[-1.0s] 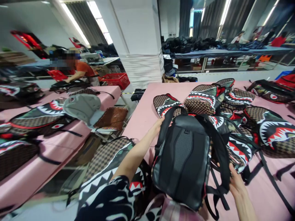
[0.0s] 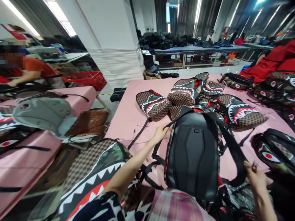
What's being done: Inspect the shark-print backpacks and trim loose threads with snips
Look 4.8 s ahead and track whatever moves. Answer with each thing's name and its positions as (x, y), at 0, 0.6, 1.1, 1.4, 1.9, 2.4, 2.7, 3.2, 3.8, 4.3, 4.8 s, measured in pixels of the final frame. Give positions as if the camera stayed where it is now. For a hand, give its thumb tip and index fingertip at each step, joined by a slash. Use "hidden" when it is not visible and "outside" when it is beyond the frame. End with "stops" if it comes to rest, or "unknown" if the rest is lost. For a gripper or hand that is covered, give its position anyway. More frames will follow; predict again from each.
thread snips: (254, 166) (205, 130) (201, 139) (204, 145) (203, 153) (203, 158) (203, 142) hidden hidden hidden hidden
left hand: (167, 128)/(170, 123) (192, 131)/(194, 126) (197, 127)/(191, 128) unknown
right hand: (242, 164)/(244, 164) (203, 130)/(198, 127) (205, 135)/(203, 137) (203, 140)/(205, 143) (206, 146)/(203, 148) (209, 154)/(200, 147) (201, 143)/(201, 136) (199, 142)/(200, 143) (197, 139)/(198, 140) (201, 132)/(203, 134) (203, 134)/(204, 136)

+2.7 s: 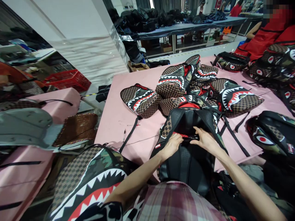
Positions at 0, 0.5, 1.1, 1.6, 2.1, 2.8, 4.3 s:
left hand: (182, 141)/(184, 142) (181, 142)/(184, 142) (181, 139)/(184, 140) (185, 134)/(186, 133) (184, 135)/(186, 133) (183, 133)/(185, 132) (185, 145)/(184, 148)
right hand: (192, 138)/(191, 131) (190, 137)/(192, 138) (187, 134)/(189, 135) (191, 127)/(193, 128) (193, 128)/(195, 129) (192, 134)/(195, 135) (193, 129)/(193, 130)

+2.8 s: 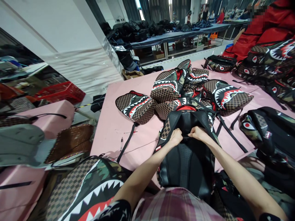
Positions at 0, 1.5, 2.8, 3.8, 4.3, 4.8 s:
left hand: (179, 136)/(181, 134) (182, 147)/(182, 150) stops
right hand: (188, 135)/(191, 136) (189, 130)/(189, 131) (190, 129)/(191, 130) (189, 129)/(190, 130) (188, 128)/(189, 129) (189, 128)/(189, 127)

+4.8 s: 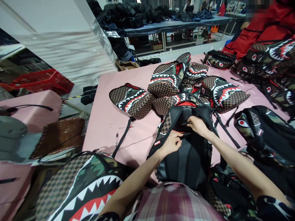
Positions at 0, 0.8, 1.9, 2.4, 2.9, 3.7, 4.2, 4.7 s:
checkered shark-print backpack: (183, 149) (184, 146) (182, 155) (189, 162) (193, 165) (176, 150) (175, 147) (175, 148)
thread snips: hidden (195, 140) hidden hidden outside (201, 218) (201, 207) (201, 207)
left hand: (181, 141)/(181, 145) (180, 140)/(185, 137) (158, 171)/(152, 176) (171, 187)/(165, 198) (181, 191)/(174, 204) (154, 171)/(151, 169) (195, 196)/(197, 192) (196, 198)/(195, 195)
right hand: (188, 125)/(188, 123) (193, 145)/(193, 132) (228, 199)/(225, 206) (223, 218)/(224, 202) outside/(196, 214) (209, 193)/(208, 193) (202, 210)/(202, 205) (201, 210)/(202, 206)

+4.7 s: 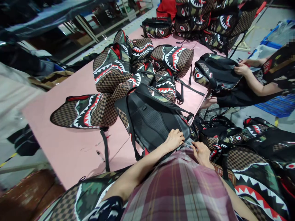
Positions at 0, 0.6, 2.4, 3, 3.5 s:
left hand: (185, 142)/(184, 141) (186, 141)/(185, 143) (149, 146)/(150, 146) (149, 140)/(149, 141) (135, 143)/(127, 139)

